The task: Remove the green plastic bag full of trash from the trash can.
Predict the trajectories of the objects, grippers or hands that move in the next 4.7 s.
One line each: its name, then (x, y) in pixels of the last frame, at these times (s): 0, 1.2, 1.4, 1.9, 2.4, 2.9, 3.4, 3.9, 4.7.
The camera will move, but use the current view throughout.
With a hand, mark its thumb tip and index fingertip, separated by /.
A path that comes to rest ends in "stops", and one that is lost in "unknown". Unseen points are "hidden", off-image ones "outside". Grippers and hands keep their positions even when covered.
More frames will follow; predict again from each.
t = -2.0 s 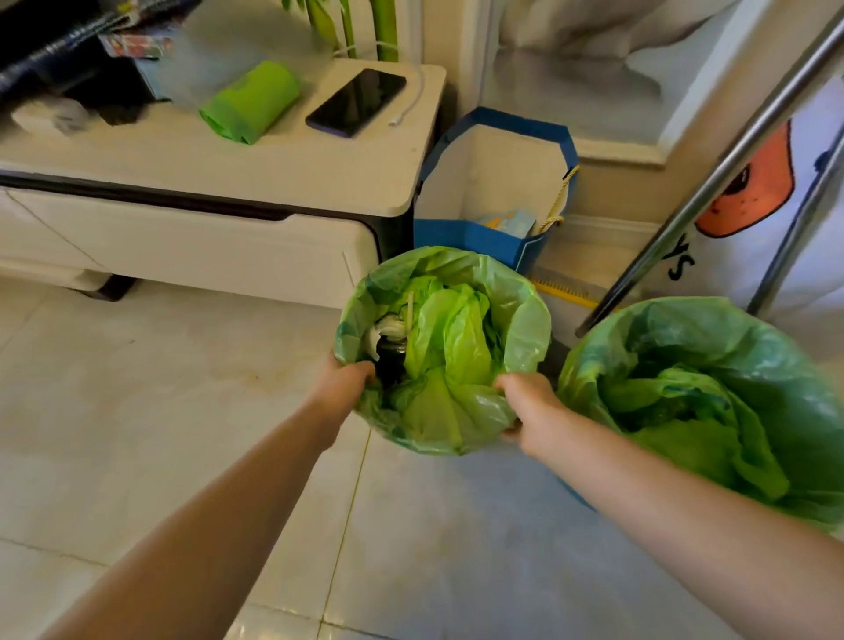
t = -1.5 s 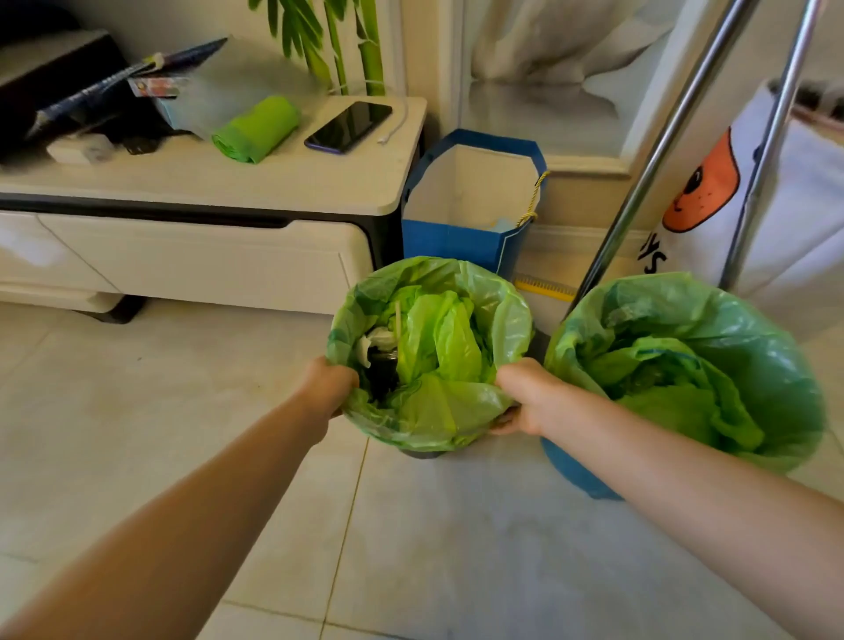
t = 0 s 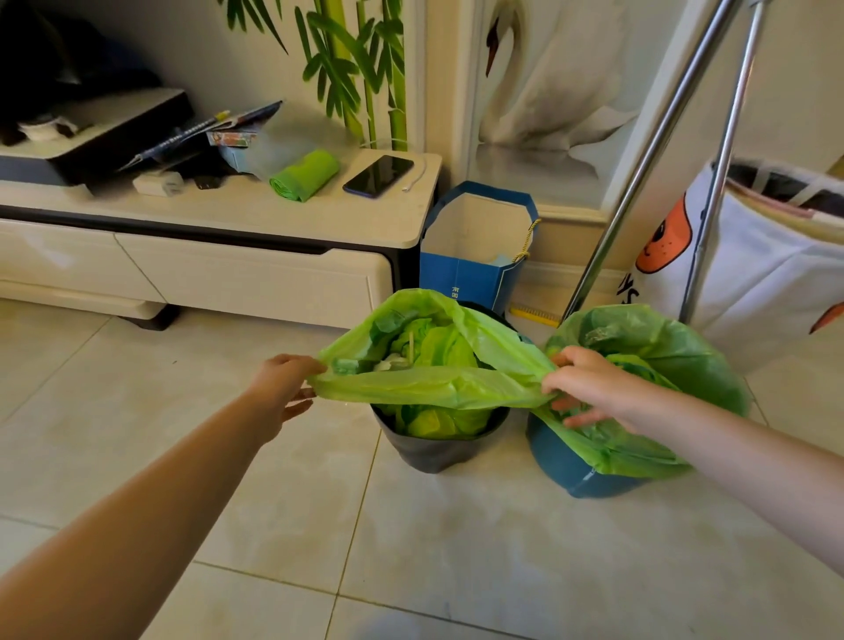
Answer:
green drawstring trash bag: (435, 366) (441, 366) (440, 366) (442, 350) (441, 320) (438, 273) (439, 379) outside (364, 572)
left hand: (324, 367)/(320, 364) (305, 327)/(305, 326) (335, 353)/(319, 353) (351, 338)/(352, 338) (329, 269)/(341, 275) (256, 111)/(267, 123) (67, 37)/(47, 59) (136, 333)/(152, 358) (221, 455)/(232, 456)
right hand: (539, 391)/(540, 376) (556, 302)/(548, 300) (539, 350)/(554, 341) (539, 317)/(532, 323) (555, 224)/(542, 221) (634, 45)/(609, 57) outside (742, 306)/outside (521, 469)/(503, 476)

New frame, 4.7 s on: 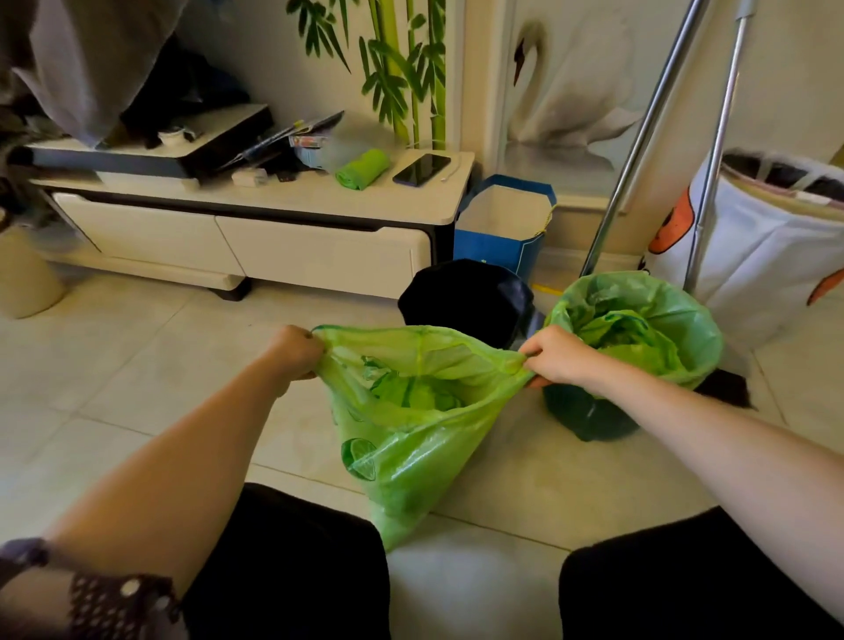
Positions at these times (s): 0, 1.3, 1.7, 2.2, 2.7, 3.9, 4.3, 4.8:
green drawstring trash bag: (413, 422) (452, 425) stops
green drawstring trash bag: (636, 335) (637, 335) (635, 337) (647, 320) (638, 333) (685, 249) (722, 261) (688, 440)
left hand: (314, 354)/(322, 355) (560, 332)/(545, 335) (563, 331)/(558, 339) (573, 286)/(568, 283) (521, 315)/(511, 303) (559, 156)/(575, 142) (579, 83)/(587, 81) (587, 244)/(589, 251)
right hand: (525, 370)/(512, 375) (715, 360)/(714, 370) (700, 370)/(700, 379) (734, 326)/(733, 311) (769, 365)/(762, 359) outside outside outside

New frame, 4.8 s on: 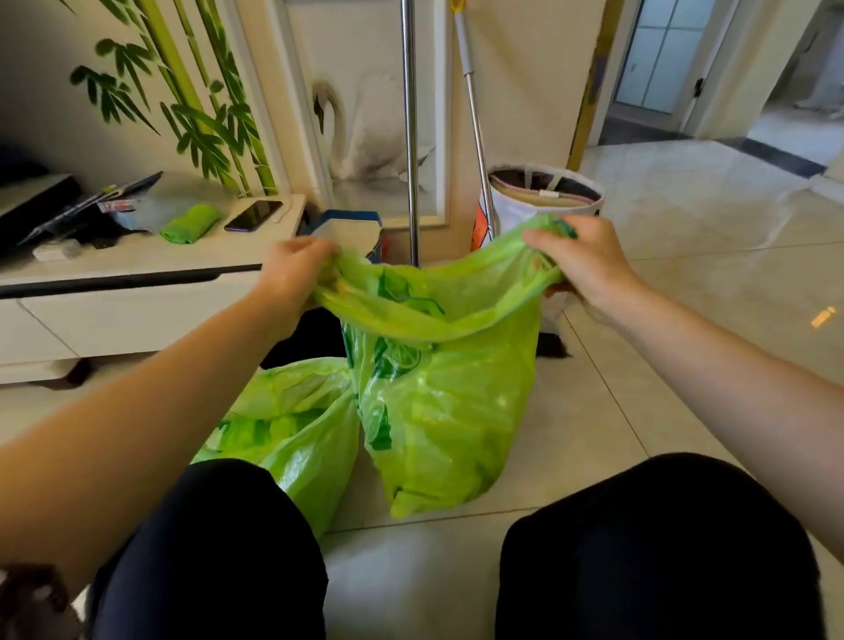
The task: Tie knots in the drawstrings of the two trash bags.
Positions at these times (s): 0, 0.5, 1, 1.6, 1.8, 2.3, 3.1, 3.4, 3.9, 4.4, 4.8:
green drawstring trash bag: (438, 376) (421, 449) (415, 451) (417, 447) (417, 448) (419, 444) (422, 440) (420, 434) (419, 443) (447, 455) (451, 455)
left hand: (338, 249)/(340, 254) (319, 388)/(325, 373) (323, 381)/(319, 378) (306, 368)/(303, 369) (312, 348)/(306, 354) (344, 314)/(341, 319) (398, 251)/(397, 257) (405, 249)/(404, 256) (416, 269)/(406, 267) (475, 359)/(459, 341) (459, 351)/(447, 348)
right hand: (526, 235)/(527, 242) (517, 383)/(517, 385) (508, 389)/(514, 388) (529, 371)/(540, 372) (525, 362)/(526, 353) (520, 331)/(517, 341) (453, 251)/(448, 254) (432, 265)/(426, 267) (438, 264)/(430, 255) (430, 267)/(422, 265) (431, 255)/(420, 249)

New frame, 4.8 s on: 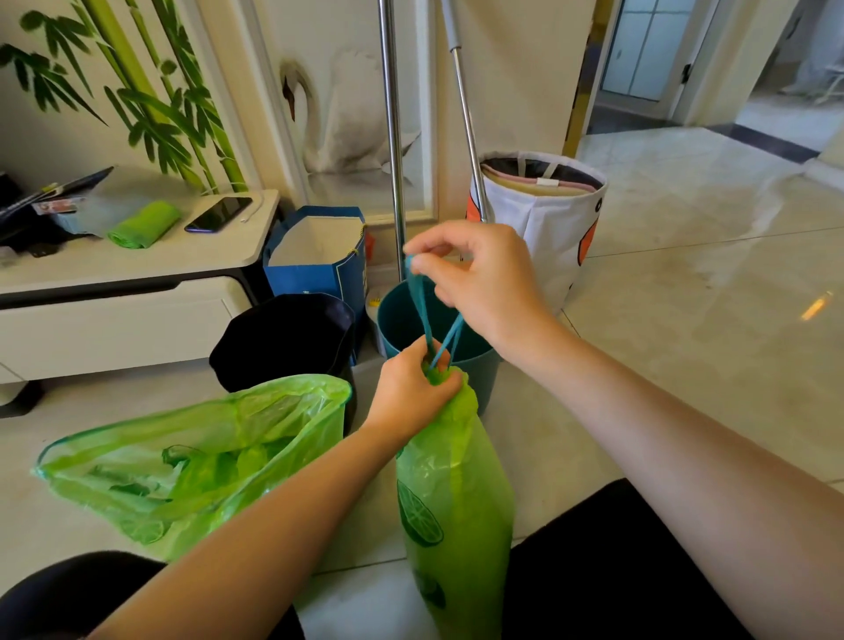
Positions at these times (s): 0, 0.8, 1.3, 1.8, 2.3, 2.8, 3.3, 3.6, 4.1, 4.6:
green drawstring trash bag: (455, 508) (419, 508) (407, 512) (393, 513) (385, 520) (397, 548) (408, 539) (409, 523) (411, 527) (403, 527)
left hand: (458, 369)/(443, 366) (433, 385)/(423, 378) (412, 376)/(413, 375) (396, 365)/(401, 374) (399, 376)/(400, 393) (435, 430)/(427, 429) (421, 386)/(423, 410) (398, 365)/(406, 384) (401, 380)/(408, 381) (387, 389)/(382, 381)
right hand: (421, 255)/(407, 248) (444, 230)/(433, 220) (452, 229)/(444, 221) (497, 277)/(486, 279) (485, 251)/(477, 252) (453, 249)/(447, 244) (402, 362)/(422, 387) (419, 369)/(428, 392) (409, 392)/(397, 386) (392, 396)/(394, 393)

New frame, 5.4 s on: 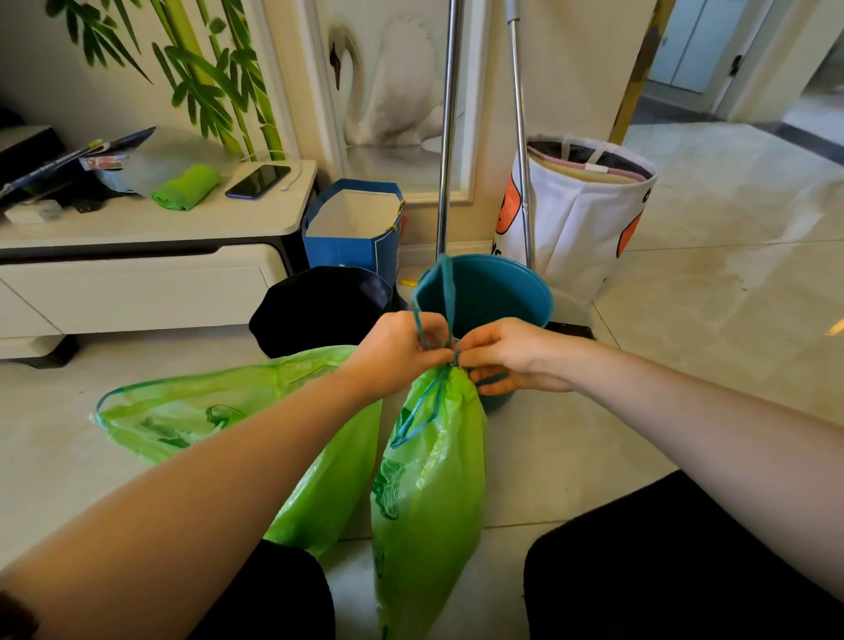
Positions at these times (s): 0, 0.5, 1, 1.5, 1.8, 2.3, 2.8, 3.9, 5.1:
green drawstring trash bag: (314, 465) (314, 465) (314, 465) (314, 465) (314, 465) (314, 465) (314, 465) (195, 467) (136, 475)
green drawstring trash bag: (429, 491) (427, 491) (428, 494) (431, 486) (436, 499) (432, 509) (420, 508) stops
left hand: (450, 353)/(445, 344) (446, 354)/(442, 345) (448, 362)/(444, 356) (440, 335)/(439, 340) (435, 378)/(427, 385) (352, 395)/(357, 392) (210, 376)/(214, 374) (125, 364)/(115, 375) (155, 220)/(163, 206)
right hand: (456, 364)/(446, 361) (460, 341)/(455, 348) (479, 363)/(475, 362) (534, 262)/(530, 278) (544, 282)/(535, 294) (518, 326)/(516, 323) (396, 349)/(398, 357) (330, 313)/(330, 331) (247, 199)/(241, 211)

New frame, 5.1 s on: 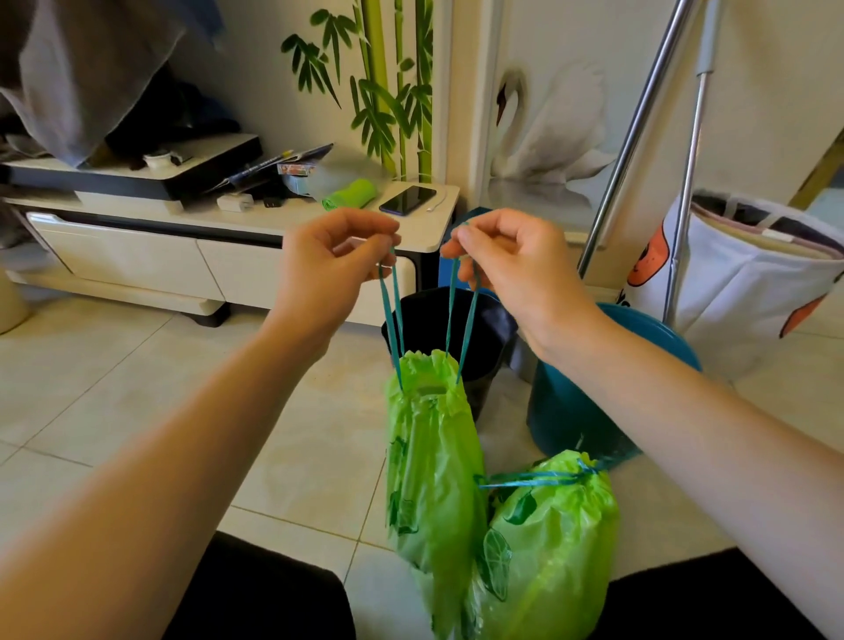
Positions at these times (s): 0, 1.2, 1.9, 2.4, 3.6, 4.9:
green drawstring trash bag: (433, 475) (446, 488) (432, 487) (442, 492) (439, 493) (435, 496)
left hand: (384, 236)/(395, 225) (481, 389)/(472, 346) (452, 390)/(445, 399) (468, 391)/(471, 377) (460, 373)/(458, 389) (453, 359)/(456, 381)
right hand: (467, 230)/(455, 239) (448, 266)/(448, 274) (482, 241)/(476, 247) (500, 244)/(495, 247) (500, 239)/(493, 250) (478, 375)/(480, 387)

